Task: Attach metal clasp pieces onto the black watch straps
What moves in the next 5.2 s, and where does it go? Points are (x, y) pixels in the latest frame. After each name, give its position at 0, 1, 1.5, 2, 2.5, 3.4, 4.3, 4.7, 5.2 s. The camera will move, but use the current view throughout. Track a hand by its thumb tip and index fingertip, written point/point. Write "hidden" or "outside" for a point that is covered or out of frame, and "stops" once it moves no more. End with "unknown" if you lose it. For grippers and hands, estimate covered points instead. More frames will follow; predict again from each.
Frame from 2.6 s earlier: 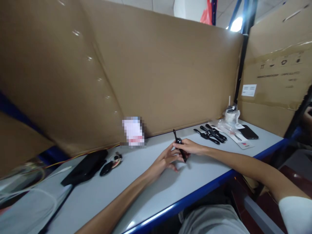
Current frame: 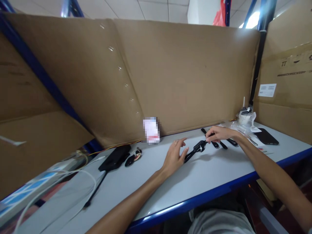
black watch strap: (199, 146) (187, 142) (185, 145) (187, 147) (187, 144) (187, 143) (186, 143) (184, 141) (188, 143)
left hand: (187, 147)/(187, 140) (188, 146)/(185, 156) (187, 149)/(186, 156) (186, 151)/(184, 158) (187, 146)/(180, 157) (187, 147)/(183, 159) unknown
right hand: (206, 142)/(210, 144) (196, 135)/(195, 133) (190, 149)/(191, 147) (191, 152)/(191, 149) (192, 151)/(191, 148) (188, 152)/(192, 146) (186, 151)/(190, 148) (187, 142)/(187, 151) (188, 148)/(189, 152)

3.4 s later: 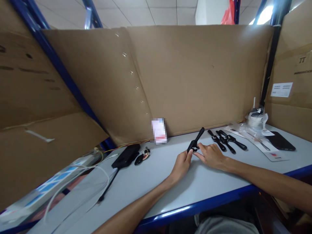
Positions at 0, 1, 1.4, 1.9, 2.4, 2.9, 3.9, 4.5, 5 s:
right hand: (194, 154)/(199, 148) (193, 152)/(197, 150) (193, 144)/(194, 153) (194, 150)/(196, 154) (198, 150)/(193, 149) (200, 151)/(194, 153) (201, 150)/(198, 151) stops

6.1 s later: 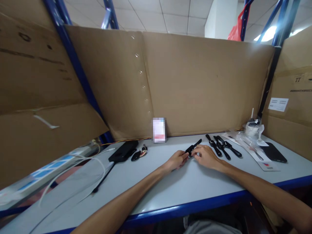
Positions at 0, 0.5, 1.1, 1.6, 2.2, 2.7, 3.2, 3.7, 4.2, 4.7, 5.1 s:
black watch strap: (190, 150) (190, 150) (191, 150) (193, 152) (188, 149) (191, 152) (194, 154) (197, 140) (186, 138) (189, 136) (188, 135)
left hand: (191, 152)/(187, 159) (192, 152)/(188, 160) (191, 153)/(187, 160) (190, 157)/(188, 162) (187, 152)/(184, 159) (189, 150)/(187, 161) (186, 146)/(187, 151) (180, 147)/(182, 149) (183, 146)/(184, 150) (186, 150)/(186, 153) (197, 168)/(198, 158)
right hand: (195, 154)/(192, 155) (193, 150)/(193, 150) (193, 152)/(193, 150) (196, 156)/(193, 152) (202, 153)/(200, 153) (200, 149)/(196, 144) (202, 154)/(203, 156) (200, 141)/(207, 148) (194, 140)/(195, 138) (195, 136)/(197, 136) (217, 136)/(217, 137)

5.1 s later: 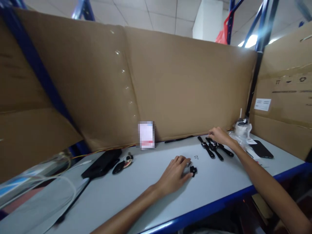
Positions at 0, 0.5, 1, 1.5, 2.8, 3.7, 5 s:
black watch strap: (205, 146) (205, 146) (199, 151) (199, 145) (189, 150) (181, 158) (185, 158)
black clasp piece: (194, 171) (199, 163) (204, 158) (207, 157) stops
left hand: (191, 172)/(192, 162) (196, 167)/(199, 155) (203, 161)/(203, 152) (205, 156)/(207, 147) (179, 154)/(179, 163) (181, 158)/(181, 163) (181, 158)/(180, 163)
right hand: (209, 136)/(210, 137) (202, 143)/(206, 142) (202, 142)/(205, 142) (203, 133)/(204, 136) (182, 152)/(183, 153) (184, 156)/(185, 159) (185, 155)/(185, 157)

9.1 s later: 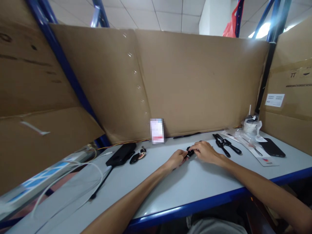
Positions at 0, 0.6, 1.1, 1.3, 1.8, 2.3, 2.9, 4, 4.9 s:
left hand: (191, 150)/(187, 160) (191, 150)/(187, 159) (192, 150)/(187, 160) (191, 149)/(187, 160) (192, 151)/(188, 161) (191, 152)/(187, 161) (191, 152)/(187, 161) (195, 157)/(188, 163) (194, 152)/(186, 161)
right hand: (196, 149)/(189, 151) (196, 151)/(188, 152) (195, 150)/(189, 150) (196, 151)/(190, 152) (193, 151)/(190, 151) (193, 152)/(189, 149) (195, 152)/(190, 151) (194, 155)/(192, 154) (212, 154)/(212, 153)

